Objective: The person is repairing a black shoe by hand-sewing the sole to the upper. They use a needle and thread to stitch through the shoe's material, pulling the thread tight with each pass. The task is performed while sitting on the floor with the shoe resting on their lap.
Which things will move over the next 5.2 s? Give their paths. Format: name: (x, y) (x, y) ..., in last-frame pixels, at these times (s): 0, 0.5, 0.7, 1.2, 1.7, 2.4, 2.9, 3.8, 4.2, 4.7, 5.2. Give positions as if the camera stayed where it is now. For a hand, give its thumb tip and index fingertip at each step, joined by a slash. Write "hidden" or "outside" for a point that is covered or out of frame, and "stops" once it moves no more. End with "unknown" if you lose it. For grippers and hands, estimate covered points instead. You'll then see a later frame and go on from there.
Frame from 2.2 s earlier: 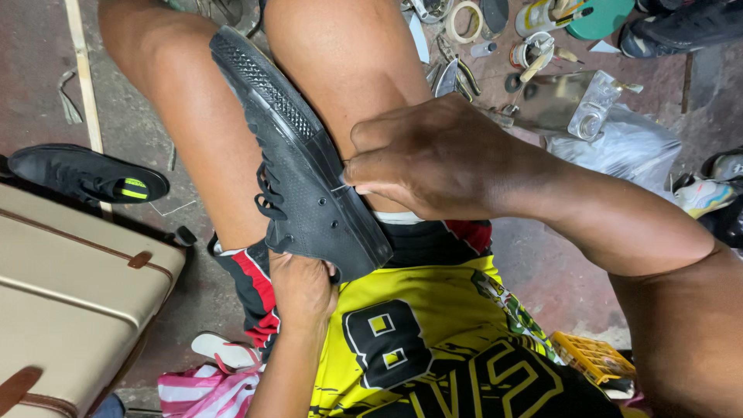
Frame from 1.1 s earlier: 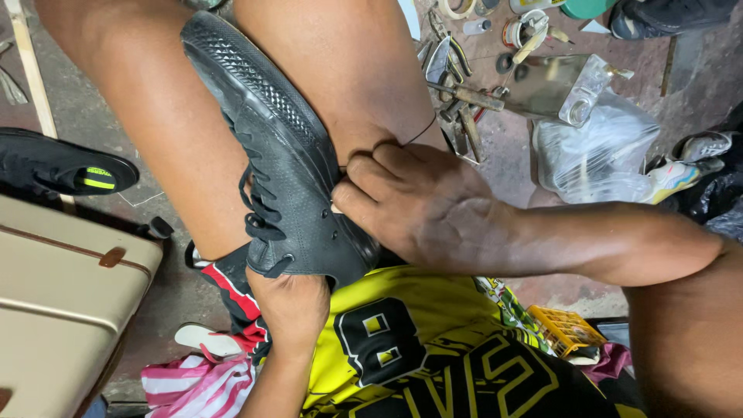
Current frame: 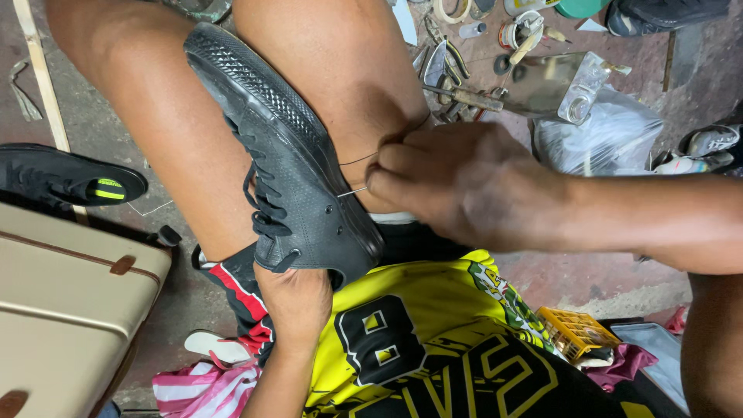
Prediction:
black lace-up sneaker: (290, 166) (285, 165) (288, 165) (287, 169) (283, 162) (277, 165) (277, 160) (268, 154) (270, 152) (291, 173) (293, 174)
wooden-handled stitching awl: (362, 190) (340, 194) (353, 193) (376, 194) (370, 204) (393, 228) hidden hidden (363, 233) (384, 215) (378, 210)
black sewing thread: (360, 159) (342, 163) (346, 163) (365, 167) (369, 172) (340, 246) (386, 167) (384, 168) (399, 172) (411, 159) (407, 161)
left hand: (321, 232)/(320, 212) (323, 229)/(322, 211) (322, 232)/(328, 227) (206, 316)/(205, 315) (340, 216)/(333, 211) (360, 244)/(327, 176) (378, 245)/(307, 170) (368, 240)/(283, 159) (341, 258)/(294, 210) (311, 276)/(308, 258) (284, 275)/(286, 275)
right hand: (395, 193)/(380, 182) (345, 203)/(376, 183) (358, 223)/(375, 182) (391, 200)/(407, 179) (384, 220)/(395, 198) (376, 254)/(381, 239) unknown

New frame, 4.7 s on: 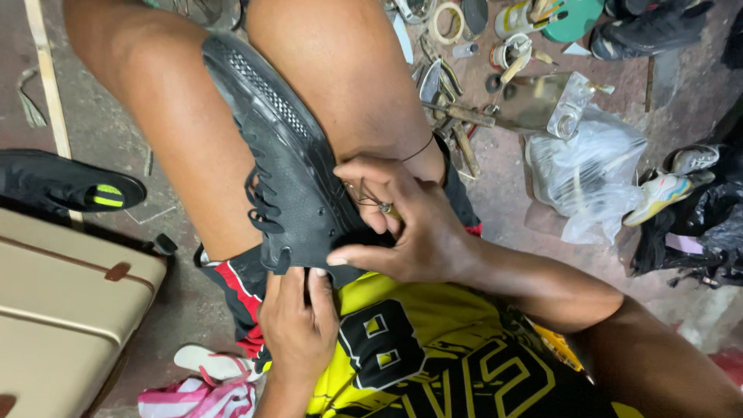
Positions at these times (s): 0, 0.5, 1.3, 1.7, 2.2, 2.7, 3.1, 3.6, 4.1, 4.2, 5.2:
black lace-up sneaker: (296, 168) (297, 169) (294, 172) (303, 169) (291, 167) (287, 166) (284, 167) (295, 165) (296, 166) (295, 168) (302, 183)
wooden-handled stitching awl: (385, 208) (380, 203) (370, 202) (374, 206) (369, 203) (374, 206) (365, 209) (421, 160) (425, 166) (420, 164) (393, 101)
black sewing thread: (412, 154) (414, 154) (423, 147) (422, 151) (417, 154) (343, 179) (422, 142) (368, 177) (361, 157) (423, 131) hidden
left hand: (311, 271)/(309, 253) (285, 269)/(287, 270) (208, 333)/(214, 339) (319, 257)/(314, 266) (305, 242)/(313, 249) (292, 242)/(301, 239) (305, 246)/(287, 231) (317, 238)/(322, 238) (325, 224)/(317, 213) (321, 221)/(316, 214) (320, 253)/(315, 238)
right hand: (338, 260)/(347, 169) (323, 244)/(334, 157) (325, 243)/(335, 163) (325, 244)/(335, 158) (324, 239)/(324, 152) (380, 242)/(370, 166) (370, 223)/(383, 213) (390, 179)/(402, 188) (385, 183)/(397, 186) (383, 181)/(389, 188) (372, 125)/(381, 146)

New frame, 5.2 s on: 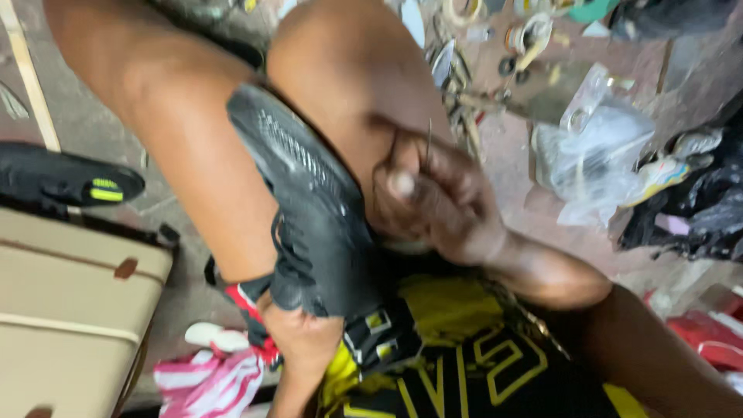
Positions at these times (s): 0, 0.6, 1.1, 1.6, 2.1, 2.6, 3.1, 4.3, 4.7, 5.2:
black lace-up sneaker: (311, 207) (310, 218) (311, 227) (300, 219) (296, 210) (291, 207) (301, 202) (298, 200) (300, 198) (333, 217)
wooden-handled stitching awl: (426, 163) (509, 204) (426, 241) (351, 274) (348, 265) (350, 258) (354, 242) (345, 222) (368, 224) (397, 227)
left hand: (331, 280)/(326, 265) (318, 286)/(312, 245) (308, 293)/(304, 255) (315, 282)/(303, 247) (316, 281)/(299, 241) (322, 277)/(299, 236) (335, 267)/(317, 239) (334, 249)/(321, 228) (337, 246)/(321, 229) (310, 336)/(311, 317)
right hand: (404, 191)/(410, 208) (508, 195)/(489, 197) (491, 219)/(471, 201) (379, 278)/(353, 265) (385, 272)/(354, 253) (388, 269)/(357, 247) (399, 271)/(365, 241) (377, 245)/(374, 241) (370, 246)/(364, 234) (404, 234)/(401, 223)

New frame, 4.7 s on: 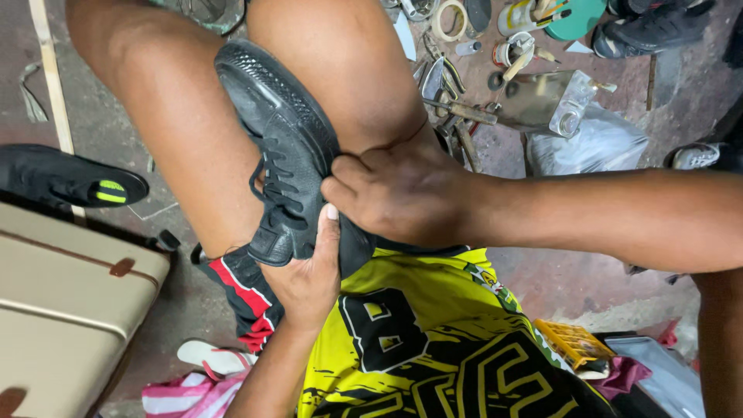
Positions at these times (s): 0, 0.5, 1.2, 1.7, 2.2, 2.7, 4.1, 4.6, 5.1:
black lace-up sneaker: (294, 165) (321, 170) (361, 149) (371, 131) (357, 152) (228, 194) (292, 186) (292, 184) (295, 179)
wooden-handled stitching awl: (355, 181) (382, 181) (450, 157) (456, 144) (440, 168) (342, 209) (343, 201) (342, 204) (361, 192)
black sewing thread: hidden hidden hidden hidden (337, 293) hidden (411, 140) (411, 135) (357, 169)
left hand: (329, 212)/(315, 196) (305, 310)/(307, 292) (336, 264)/(306, 234) (319, 257)/(281, 210) (280, 324)/(291, 317) (280, 240)/(289, 244) (322, 258)/(320, 240) (325, 249)/(327, 229) (310, 281)/(320, 267)
right hand: (360, 207)/(353, 194) (389, 187)/(386, 177) (435, 161)/(430, 158) (446, 150)/(439, 147) (431, 171)/(423, 164) (358, 215)/(349, 206) (386, 213)/(363, 202) (354, 213)/(369, 200) (398, 204)/(379, 185)

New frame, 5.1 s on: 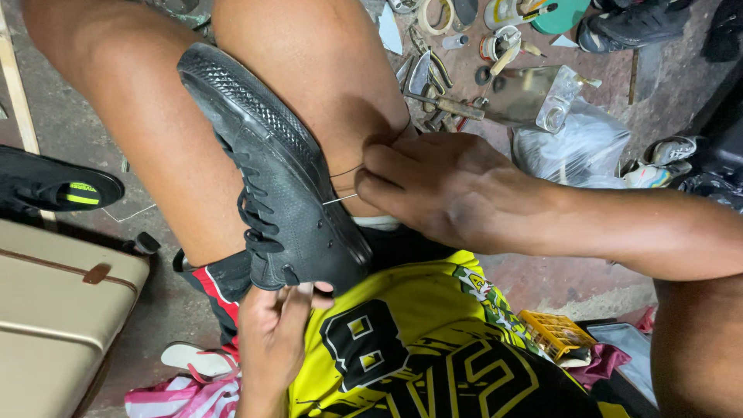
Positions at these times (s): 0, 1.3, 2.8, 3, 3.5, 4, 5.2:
black lace-up sneaker: (281, 180) (293, 170) (278, 166) (269, 163) (272, 153) (268, 156) (293, 183)
wooden-handled stitching awl: (351, 196) (447, 169) (505, 221) (435, 203) (332, 208) hidden (367, 212)
black sewing thread: (346, 172) (389, 153) (359, 216) (361, 243) (366, 246) (391, 179) (412, 165)
left hand: (300, 286)/(310, 271) (308, 210)/(247, 189) (355, 241)/(326, 171) (371, 236)/(314, 159) (366, 240)/(256, 169) (373, 244)/(285, 158) (324, 276)/(316, 256)
right hand: (390, 208)/(370, 189) (449, 177)/(455, 164) (479, 253)/(482, 241) (404, 244)/(415, 229) (342, 200)/(346, 193) (572, 41)/(557, 26) (329, 269)/(331, 178)

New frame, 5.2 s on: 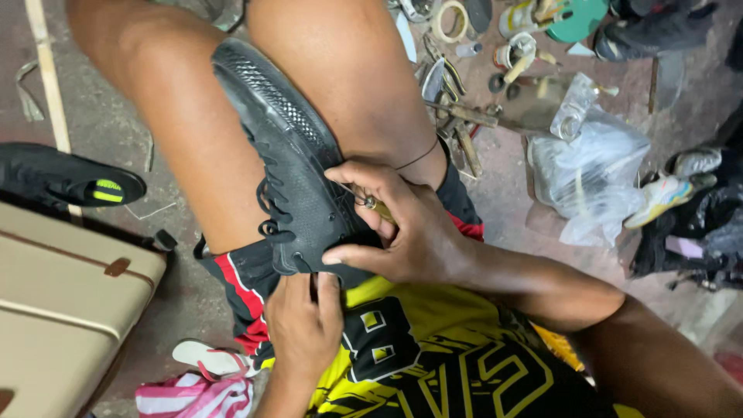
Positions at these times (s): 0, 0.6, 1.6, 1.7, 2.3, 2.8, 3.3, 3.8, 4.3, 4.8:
black lace-up sneaker: (300, 172) (294, 167) (292, 170) (290, 170) (288, 168) (278, 149) (281, 140) (301, 179) (287, 190) (290, 194)
wooden-handled stitching awl: (371, 202) (352, 193) (376, 200) (365, 197) (405, 180) (322, 200) (288, 203) (367, 127) (429, 141) (317, 209)
black sewing thread: (418, 159) (421, 147) (428, 145) (422, 146) (358, 196) (381, 112) (375, 110) (380, 126) (384, 141) (384, 141)
left hand: (327, 266)/(320, 246) (231, 329)/(243, 351) (312, 242)/(319, 234) (310, 240)/(311, 228) (315, 249)/(315, 226) (327, 230)/(321, 223) (320, 235)/(329, 245) (333, 283)/(307, 229) (286, 259)/(285, 220) (297, 252)/(295, 222)
right hand: (332, 258)/(336, 168) (315, 239)/(322, 162) (375, 258)/(363, 155) (347, 243)/(340, 157) (377, 199)/(398, 194) (285, 226)/(309, 214) (248, 199)/(278, 184) (327, 140)/(340, 158) (432, 156)/(428, 147) (363, 222)/(327, 198)

